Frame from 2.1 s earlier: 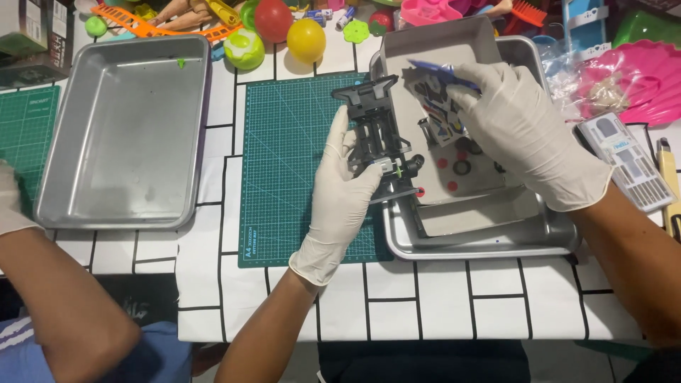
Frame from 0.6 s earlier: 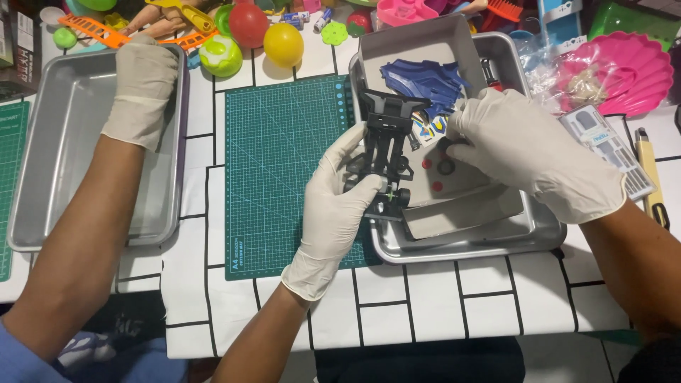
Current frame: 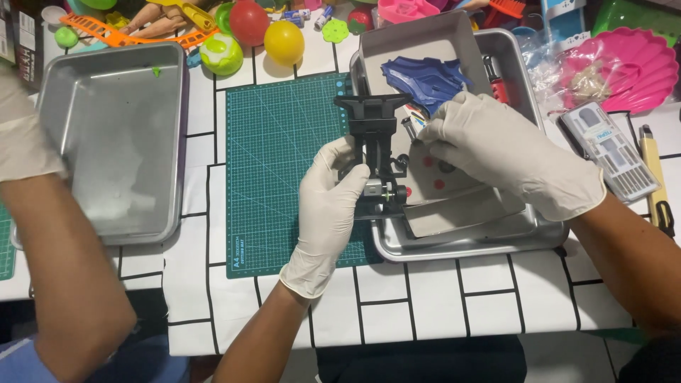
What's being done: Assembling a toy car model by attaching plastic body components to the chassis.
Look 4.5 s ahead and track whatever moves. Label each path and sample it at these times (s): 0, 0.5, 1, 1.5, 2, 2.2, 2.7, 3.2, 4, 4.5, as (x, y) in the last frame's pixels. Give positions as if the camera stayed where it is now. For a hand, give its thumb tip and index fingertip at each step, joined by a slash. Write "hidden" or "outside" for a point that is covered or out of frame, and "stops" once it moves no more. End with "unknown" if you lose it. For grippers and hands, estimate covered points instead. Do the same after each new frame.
black toy car chassis: (376, 155) (373, 155) (356, 146) (371, 155) (367, 158) (363, 159) (364, 157) (366, 152) (364, 151) (393, 170)
left hand: (365, 168)/(358, 140) (369, 167)/(363, 141) (344, 156)/(314, 109) (357, 164)/(338, 116) (354, 170)/(329, 127) (353, 170)/(326, 129) (353, 167)/(326, 125) (354, 165)/(331, 121) (348, 158)/(329, 115) (376, 175)/(365, 127)
right hand: (434, 147)/(431, 144) (419, 144)/(421, 141) (478, 109)/(489, 126) (487, 129)/(489, 149) (466, 180)/(487, 171) (479, 158)/(493, 174) (498, 148)/(494, 168) (505, 151)/(501, 175) (474, 157)/(497, 158) (458, 156)/(449, 147)

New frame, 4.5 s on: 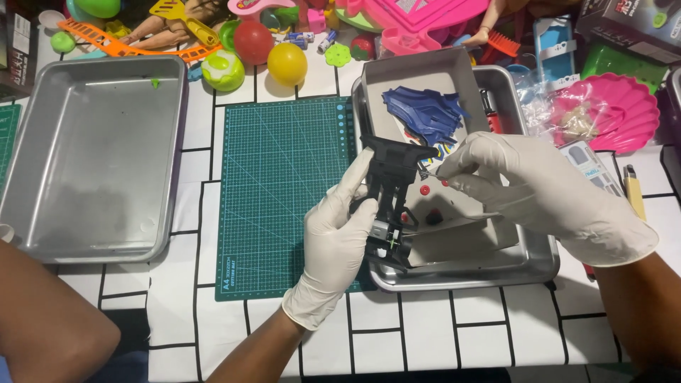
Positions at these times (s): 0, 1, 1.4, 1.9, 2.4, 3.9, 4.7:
right hand: (454, 190)/(446, 181) (443, 177)/(427, 168) (436, 172)/(427, 168) (434, 166)/(426, 166) (436, 164)/(439, 151) (428, 169)/(429, 170) (423, 170)/(426, 161)

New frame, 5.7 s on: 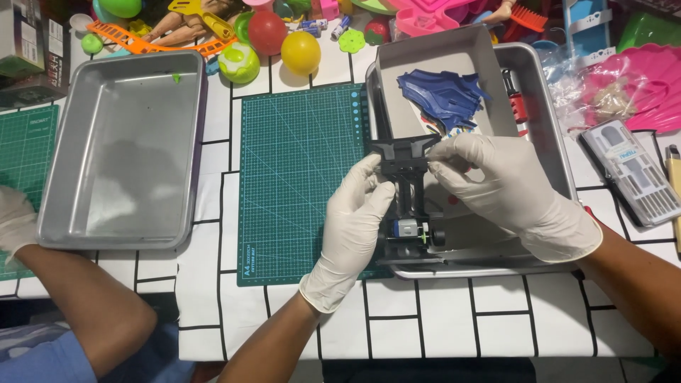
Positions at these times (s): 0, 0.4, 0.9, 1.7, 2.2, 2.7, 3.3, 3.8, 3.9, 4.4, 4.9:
black wheel with metal axle: hidden hidden hidden hidden (421, 177) (425, 173) (430, 169) (432, 168) stops
left hand: (390, 186)/(378, 155) (388, 185)/(390, 169) (372, 179)/(386, 175) (377, 174)/(395, 176) (376, 176)/(371, 189) (375, 175)/(367, 164) (380, 176)/(372, 156) (383, 178)/(369, 155) (383, 179)/(368, 156) (383, 181)/(367, 157) (384, 185)/(366, 161)
right hand: (433, 165)/(434, 155) (434, 169)/(428, 166) (433, 170)/(426, 166) (435, 175)/(429, 169) (448, 173)/(445, 156) (423, 192)/(432, 198) (436, 174)/(439, 153) (437, 174)/(436, 155) (435, 176)/(435, 158) (436, 175)/(437, 160) (436, 182)/(439, 165)

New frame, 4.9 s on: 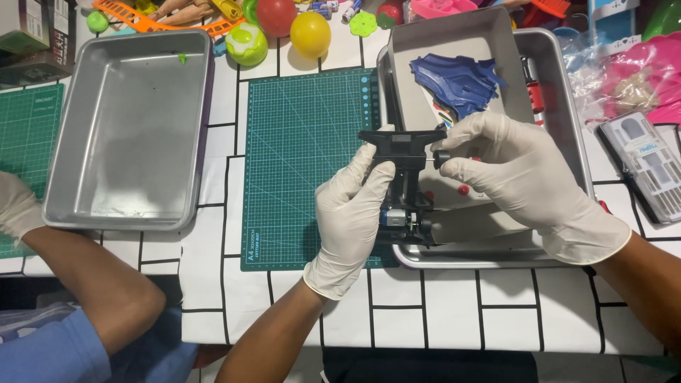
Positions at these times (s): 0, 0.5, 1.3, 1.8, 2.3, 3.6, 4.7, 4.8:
black toy car chassis: (403, 186) (405, 189) (408, 190) (389, 182) (375, 156) (444, 193) (398, 118) (397, 118)
black wheel with metal axle: (442, 160) (441, 162) (445, 167) (405, 135) (356, 111) hidden (355, 164) (354, 164)
small black wheel: hidden hidden hidden hidden (464, 147) (487, 143) (434, 169) (432, 169)
left hand: (389, 172)/(371, 147) (391, 174)/(372, 149) (391, 175)/(375, 150) (368, 157)/(358, 141) (338, 155)/(332, 113) (407, 220)/(425, 180) (379, 162)/(368, 120) (380, 163)/(369, 120)
right hand: (442, 169)/(446, 152) (442, 169)/(446, 151) (452, 173)/(452, 158) (478, 150)/(471, 143) (467, 136)/(438, 134) (495, 133)/(471, 146) (430, 182)/(431, 158) (428, 182)/(430, 154)

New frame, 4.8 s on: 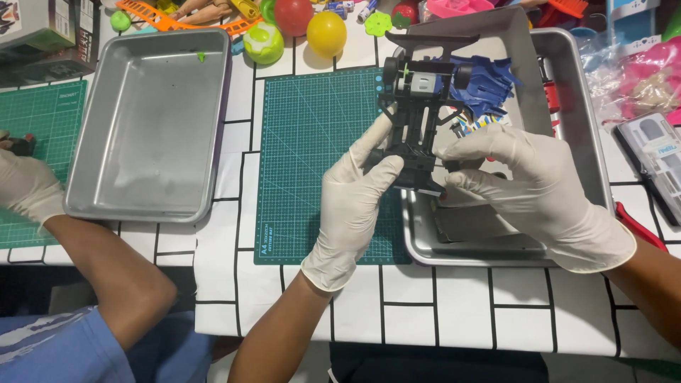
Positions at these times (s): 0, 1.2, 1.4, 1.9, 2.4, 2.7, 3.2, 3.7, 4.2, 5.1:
black toy car chassis: (418, 114) (414, 113) (416, 114) (419, 124) (411, 124) (413, 123) (415, 124) (418, 128) stops
small black wheel: (452, 165) (446, 164) (446, 165) (442, 172) (436, 173) (435, 176) stops
left hand: (401, 158)/(390, 116) (401, 156)/(387, 116) (400, 156)/(389, 114) (397, 163)/(375, 141) (389, 157)/(378, 132) (385, 157)/(379, 132) (386, 157)/(382, 132) (384, 155)/(385, 130) (382, 158)/(378, 131) (386, 161)/(379, 131)
right hand: (447, 178)/(451, 150) (446, 178)/(454, 152) (444, 181)/(453, 153) (438, 184)/(450, 158) (440, 186)/(442, 158) (436, 191)/(446, 160) (436, 191)/(451, 166) stops

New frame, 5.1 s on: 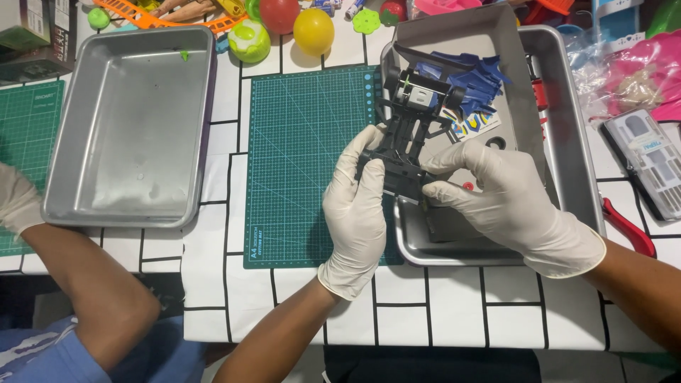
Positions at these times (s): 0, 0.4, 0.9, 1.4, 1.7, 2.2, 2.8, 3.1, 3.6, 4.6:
black toy car chassis: (411, 124) (413, 125) (412, 124) (414, 122) (411, 123) (408, 123) (416, 126) (406, 122) (401, 119) (388, 142)
black wheel with metal axle: (364, 160) (365, 162) (363, 162) (364, 164) (365, 162) (364, 161) (361, 161) (361, 165) (364, 176) (370, 196)
small black wheel: (429, 179) (428, 181) (429, 178) (429, 177) (426, 176) (427, 174) (421, 182) (425, 170) (438, 160) (432, 171)
left hand: (376, 162)/(368, 131) (377, 164)/(368, 133) (378, 164)/(369, 131) (378, 165)/(370, 132) (377, 165)/(368, 132) (373, 165)/(367, 132) (382, 163)/(366, 132) (387, 168)/(369, 143) (387, 171)/(366, 120) (372, 151)/(362, 125)
right hand: (427, 192)/(440, 168) (426, 195)/(439, 170) (428, 190)/(438, 167) (427, 189)/(440, 168) (424, 187)/(437, 169) (425, 183)/(437, 169) (422, 194)/(424, 171) (428, 178)/(429, 156) (440, 168)/(438, 147) (460, 169)/(446, 171)

